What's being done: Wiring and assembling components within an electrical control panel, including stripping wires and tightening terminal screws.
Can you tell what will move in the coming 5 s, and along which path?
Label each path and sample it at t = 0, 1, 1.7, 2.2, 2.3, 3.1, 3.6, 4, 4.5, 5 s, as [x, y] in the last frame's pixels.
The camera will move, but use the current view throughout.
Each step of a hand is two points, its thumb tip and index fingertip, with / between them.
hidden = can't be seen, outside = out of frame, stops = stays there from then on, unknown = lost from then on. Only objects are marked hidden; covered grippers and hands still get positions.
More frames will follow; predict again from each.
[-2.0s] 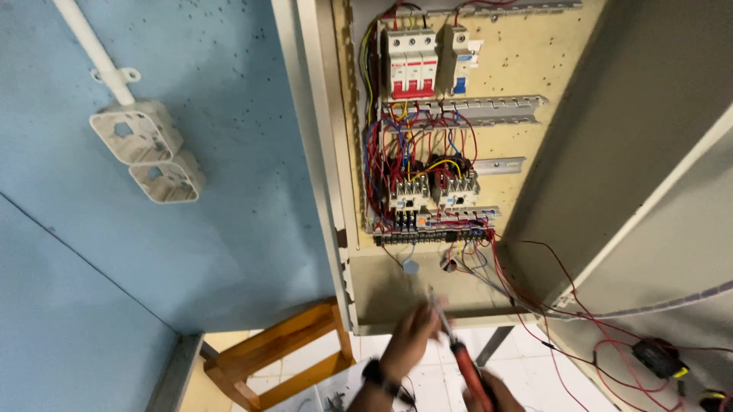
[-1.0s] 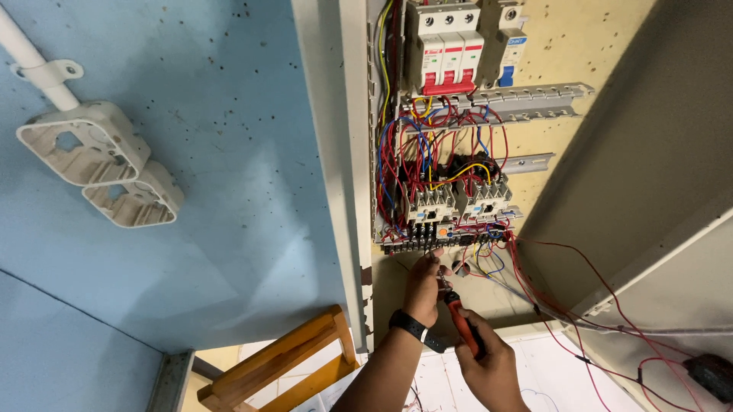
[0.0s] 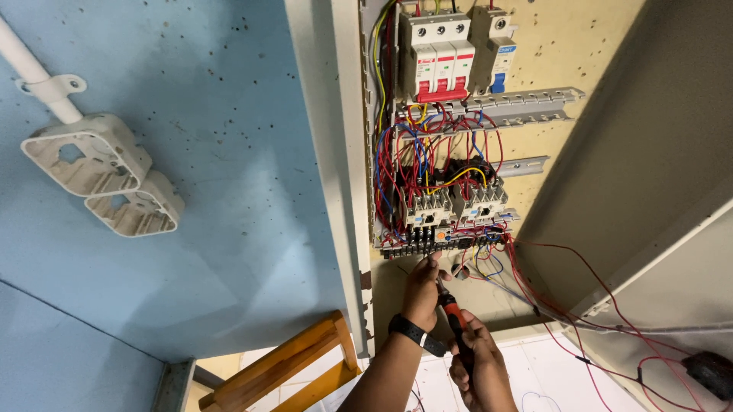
red and black screwdriver: [449, 303] [452, 302] [453, 300] [444, 308] [437, 309] [425, 303] [421, 304] [420, 308] [410, 318] [430, 335]
left hand: [431, 260]/[443, 252] [433, 262]/[446, 260] [424, 276]/[433, 279] [414, 269]/[420, 258] [403, 269]/[413, 259] [393, 266]/[403, 257] [391, 265]/[402, 257] [416, 300]/[419, 307] [415, 295]/[416, 290] [427, 317]/[435, 330]
right hand: [467, 334]/[461, 312] [455, 330]/[459, 304] [465, 340]/[465, 314] [461, 342]/[464, 321] [452, 341]/[457, 319] [441, 335]/[446, 313] [437, 322]/[425, 312] [435, 345]/[422, 308] [414, 354]/[426, 334] [433, 377]/[441, 349]

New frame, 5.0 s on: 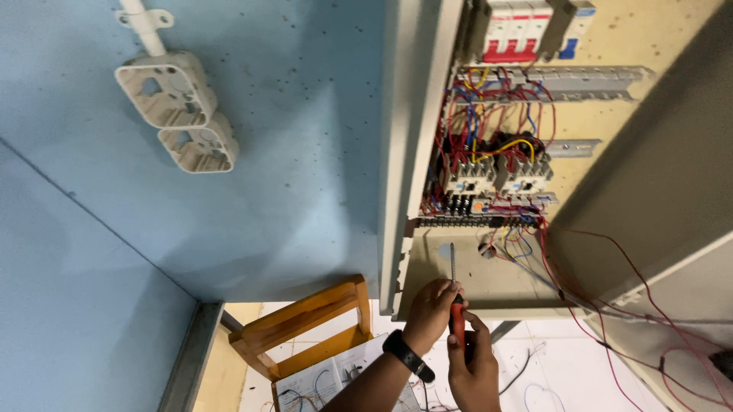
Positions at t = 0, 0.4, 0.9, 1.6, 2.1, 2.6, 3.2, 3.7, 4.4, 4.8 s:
red and black screwdriver: [456, 300] [476, 284] [473, 274] [474, 273] [474, 271] [476, 269] [477, 271] [478, 269] [484, 276] [485, 273]
left hand: [456, 282]/[461, 296] [477, 265]/[478, 259] [470, 257]/[470, 245] [471, 256]/[472, 246] [471, 256]/[472, 245] [475, 252]/[475, 241] [474, 256]/[484, 255] [469, 263]/[483, 252] [486, 265]/[481, 255] [480, 273]/[484, 253]
right hand: [454, 339]/[464, 315] [474, 321]/[483, 291] [475, 312]/[480, 283] [475, 311]/[483, 283] [474, 310]/[482, 282] [491, 292]/[480, 279] [471, 294]/[486, 267] [487, 304]/[491, 283] [482, 317]/[491, 285] [489, 307]/[502, 288]

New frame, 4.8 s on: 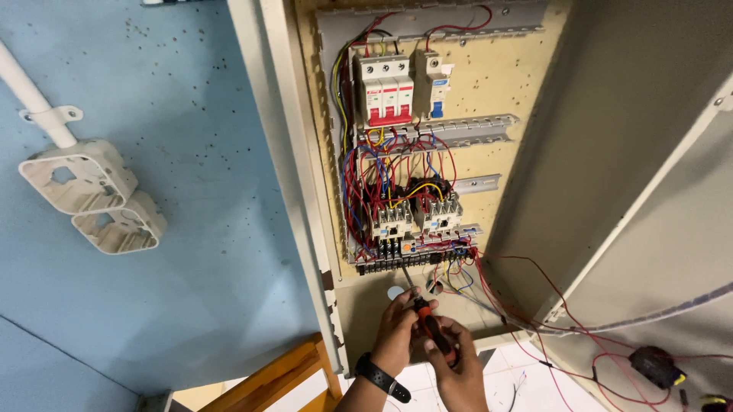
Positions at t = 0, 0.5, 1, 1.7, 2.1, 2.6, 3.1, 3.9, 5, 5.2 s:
red and black screwdriver: [423, 309] [459, 326] [468, 309] [466, 302] [466, 302] [475, 300] [474, 303] [461, 290] [472, 320] [456, 329]
left hand: [418, 310]/[421, 289] [456, 309]/[457, 317] [466, 292]/[468, 293] [460, 283]/[463, 296] [438, 271]/[433, 287] [437, 277]/[438, 274] [445, 286]/[443, 286] [437, 306]/[442, 307] [440, 278]/[443, 276] [440, 270]/[444, 267]
right hand: [429, 342]/[440, 321] [465, 354]/[471, 337] [476, 336]/[475, 319] [490, 315]/[470, 317] [477, 322]/[478, 310] [492, 326]/[485, 303] [483, 335]/[496, 311] [450, 297]/[461, 301] [471, 328]/[478, 331] [462, 358]/[476, 343]

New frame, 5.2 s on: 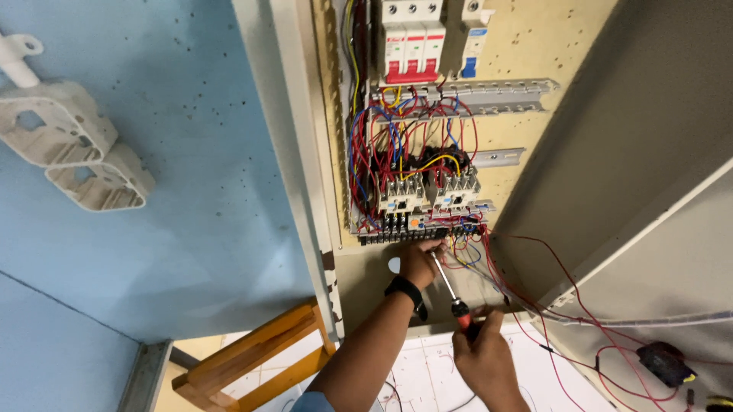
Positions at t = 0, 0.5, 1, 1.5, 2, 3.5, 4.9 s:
red and black screwdriver: [458, 307] [462, 288] [463, 285] [472, 281] [470, 282] [475, 282] [481, 280]
right hand: [461, 336]/[477, 322] [458, 309]/[467, 297] [462, 302]/[462, 296] [479, 305]/[483, 286] [483, 311]/[485, 299] [496, 312]/[500, 300] [503, 315]/[515, 295]

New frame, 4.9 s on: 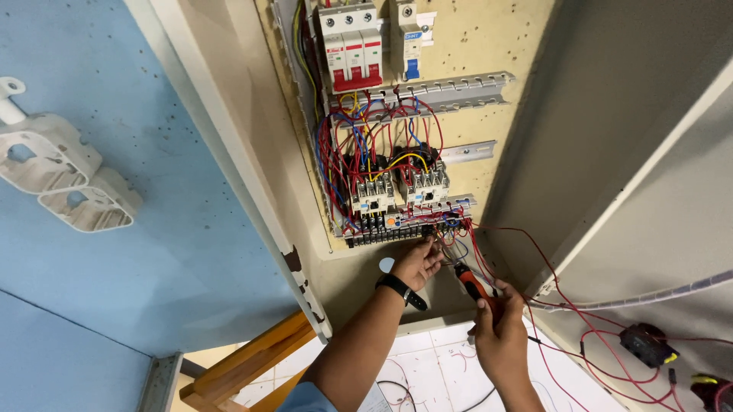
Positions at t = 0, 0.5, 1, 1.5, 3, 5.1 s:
red and black screwdriver: [463, 272] [464, 272] [465, 274] [463, 273] [456, 278] [469, 287]
right hand: [485, 305]/[496, 285] [487, 301]/[491, 285] [483, 314]/[494, 299] [478, 310]/[492, 290] [483, 298]/[466, 321] [473, 301]/[470, 295]

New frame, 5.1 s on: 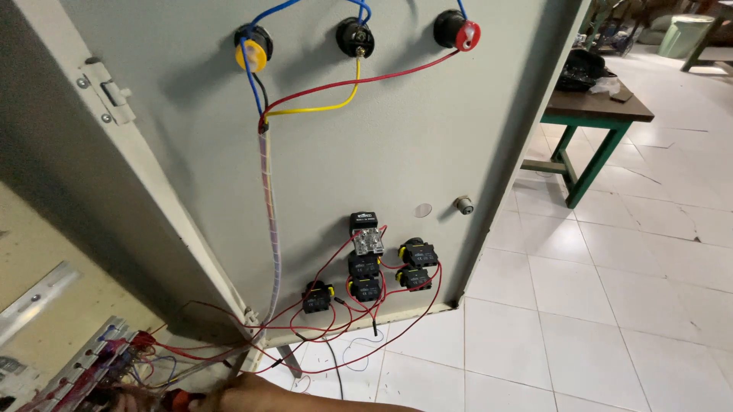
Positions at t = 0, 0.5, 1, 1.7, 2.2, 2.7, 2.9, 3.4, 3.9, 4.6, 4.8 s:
red and black screwdriver: [178, 401] [164, 409] [155, 404] [152, 407] [151, 405] outside outside outside outside outside [192, 406]
left hand: [112, 391]/[122, 367] [131, 406]/[138, 386] [134, 396]/[143, 381] [123, 395]/[137, 381] [127, 398]/[132, 386] outside/[161, 407] outside outside outside [107, 404]/[116, 411] [114, 396]/[120, 401]
right hand: [193, 407]/[188, 404] outside/[191, 411] [180, 395]/[175, 405] outside/[159, 403] [166, 398]/[160, 409] outside outside outside outside outside/[208, 410] outside/[204, 402]

